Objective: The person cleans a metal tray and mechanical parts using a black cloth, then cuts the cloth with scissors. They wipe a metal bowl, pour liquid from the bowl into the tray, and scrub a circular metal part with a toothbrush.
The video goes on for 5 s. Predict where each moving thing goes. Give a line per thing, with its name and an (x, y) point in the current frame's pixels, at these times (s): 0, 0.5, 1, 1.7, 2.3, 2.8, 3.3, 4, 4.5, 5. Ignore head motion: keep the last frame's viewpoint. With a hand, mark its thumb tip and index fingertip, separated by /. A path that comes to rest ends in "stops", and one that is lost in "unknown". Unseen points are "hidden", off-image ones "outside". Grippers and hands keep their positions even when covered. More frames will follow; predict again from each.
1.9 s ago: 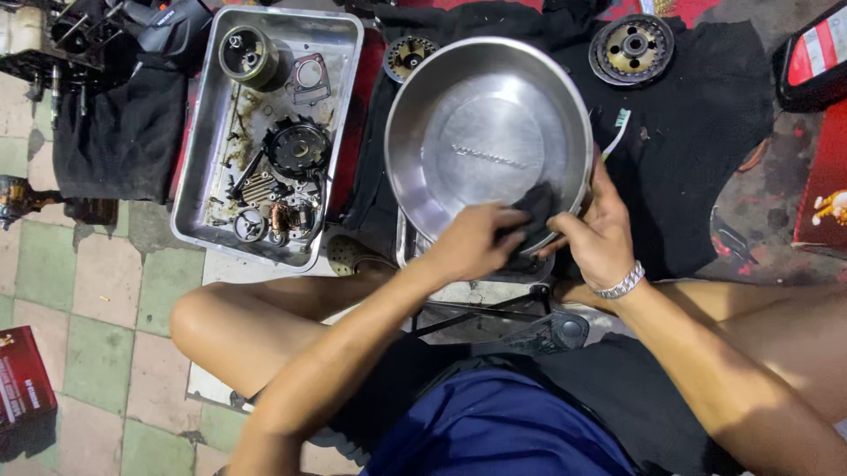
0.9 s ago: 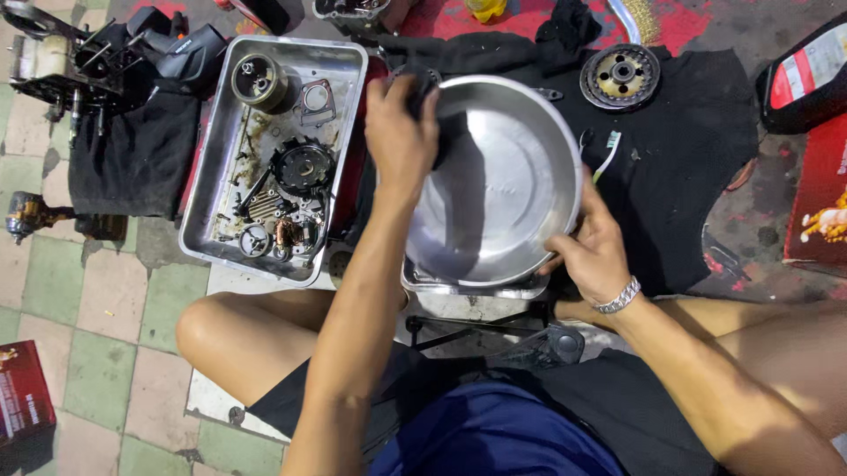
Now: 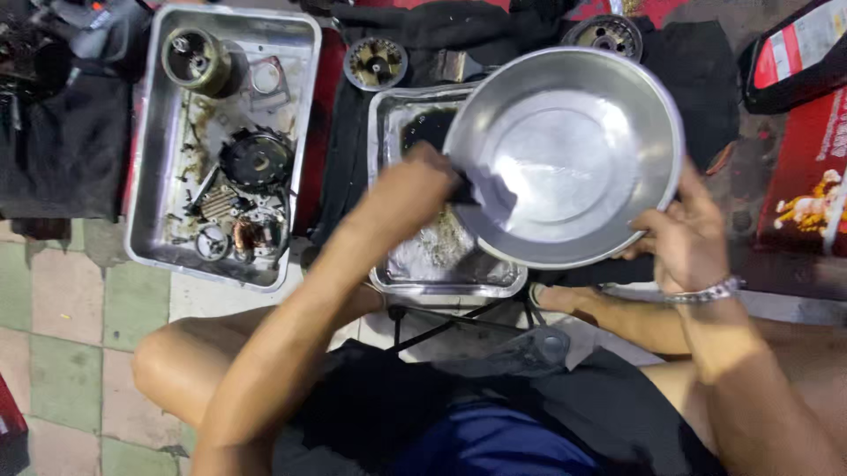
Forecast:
round steel bowl: (564, 157) (684, 182) (668, 171) (680, 191) (671, 172) (654, 170) (628, 178) (641, 170) (639, 173) (642, 179)
small black cloth: (462, 185) (433, 149) (429, 159) (349, 165) (361, 197) stops
gray toothbrush with dark bristles: (557, 175) (557, 175) (557, 175) (557, 175) (575, 162) (493, 249) (488, 255) (478, 257) stops
black oil bottle with red label: (794, 56) (794, 56) (794, 56) (794, 56) (794, 56) (794, 56) (816, 26) (826, 133) (761, 239) (745, 232)
left hand: (438, 189)/(447, 184) (401, 142)/(408, 120) (407, 141)/(415, 121) (344, 159)/(336, 148) (553, 189)/(533, 190) (487, 277)/(460, 283) (481, 263)/(454, 255) (591, 226)/(589, 231) (573, 227)/(576, 235) (581, 229)/(576, 246)
right hand: (635, 218)/(663, 142) (707, 275)/(714, 250) (695, 252)/(718, 239) (656, 232)/(651, 209) (614, 253)/(605, 241) (613, 264)/(606, 237) (751, 53)/(845, 65) (785, 185)/outside (757, 277)/(817, 240) (737, 271)/(800, 229)

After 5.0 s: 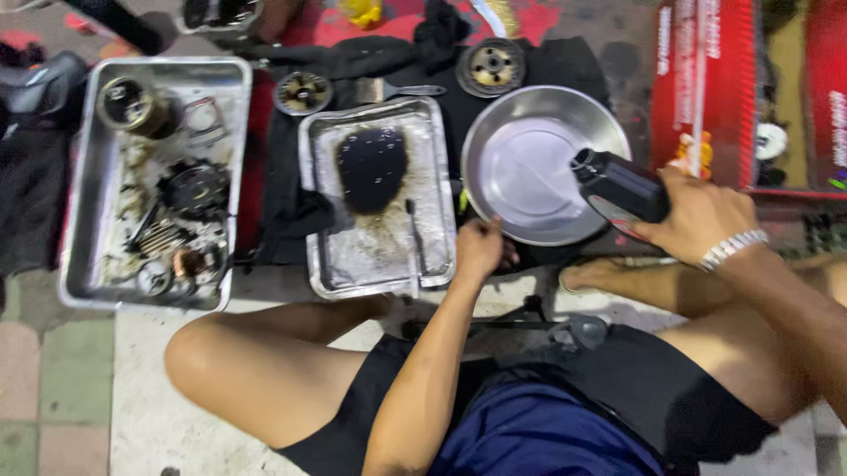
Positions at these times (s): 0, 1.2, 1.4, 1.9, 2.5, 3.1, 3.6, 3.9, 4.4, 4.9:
gray toothbrush with dark bristles: (413, 249) (413, 249) (413, 249) (413, 249) (413, 249) (413, 249) (413, 249) (413, 249) (413, 249) (431, 220)
black oil bottle with red label: (625, 190) (585, 149) (581, 152) (576, 158) (570, 163) (573, 166) (567, 159) (562, 150) stops
round toothed clutch plate with silver rim: (303, 93) (303, 89) (294, 71) (364, 122) (373, 134) (386, 142) (401, 153) (357, 166) (378, 211) (370, 186)
left hand: (501, 213)/(501, 230) (304, 93)/(294, 92) (299, 84)/(291, 78) (353, 159)/(349, 133) (360, 175)/(356, 150) (381, 184)/(366, 159) (385, 190)/(373, 166) (361, 182)/(352, 175) (371, 216)/(365, 212) (387, 186)/(379, 187)
right hand: (628, 226)/(667, 183) (581, 185)/(613, 148) (576, 187)/(608, 152) (574, 194)/(598, 157) (573, 196)/(600, 159) (576, 199)/(604, 161) (570, 188)/(590, 154) (562, 179)/(585, 141) (477, 249)/(492, 244) (425, 246)/(442, 242)

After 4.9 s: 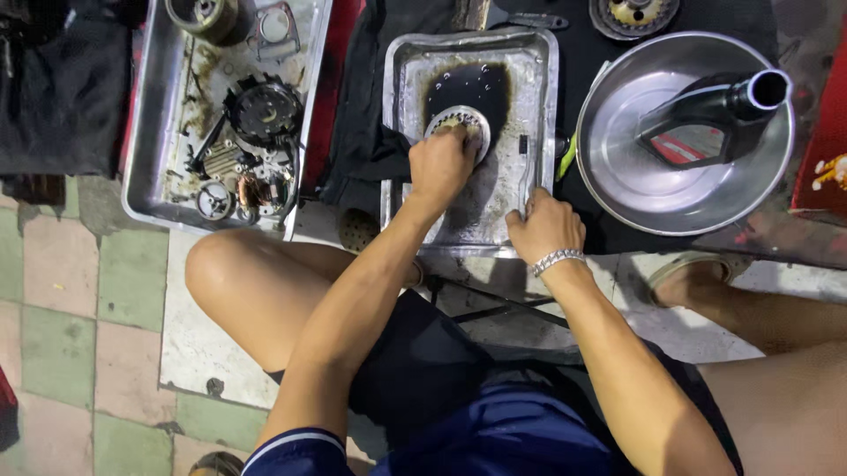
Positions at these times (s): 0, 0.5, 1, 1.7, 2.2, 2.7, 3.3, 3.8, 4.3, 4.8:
gray toothbrush with dark bristles: (523, 185) (510, 152) (485, 163) (486, 171) (478, 178) (486, 169) (489, 165) (491, 174) stops
right hand: (510, 213)/(530, 212) (506, 169)/(521, 161) (494, 197)/(494, 177) (488, 203)/(488, 181) (471, 201)/(477, 187) (490, 206)/(489, 185) (494, 198)/(493, 180) (495, 209)/(495, 186) (495, 198)/(493, 181) (490, 203)/(490, 186)

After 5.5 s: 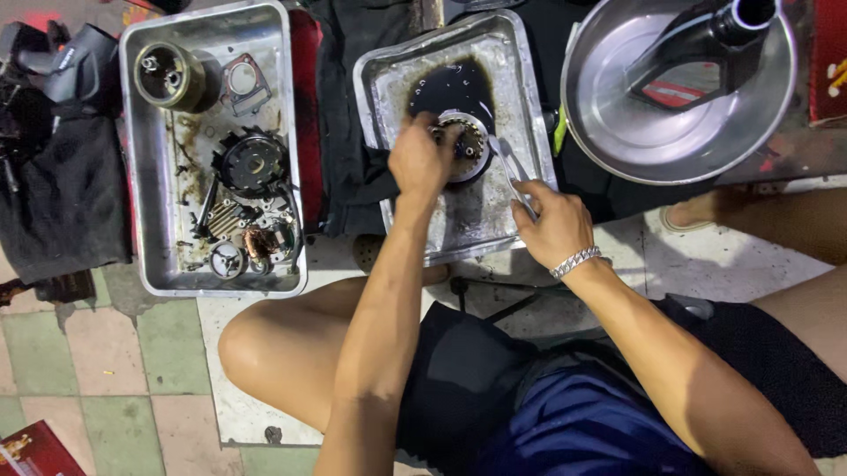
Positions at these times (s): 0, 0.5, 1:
gray toothbrush with dark bristles: (512, 178) (487, 156) (499, 162)
left hand: (455, 132)/(434, 119) (444, 162)/(435, 138) (443, 162)/(436, 140)
right hand: (515, 206)/(516, 186) (496, 185)/(495, 168) (515, 197)/(508, 175)

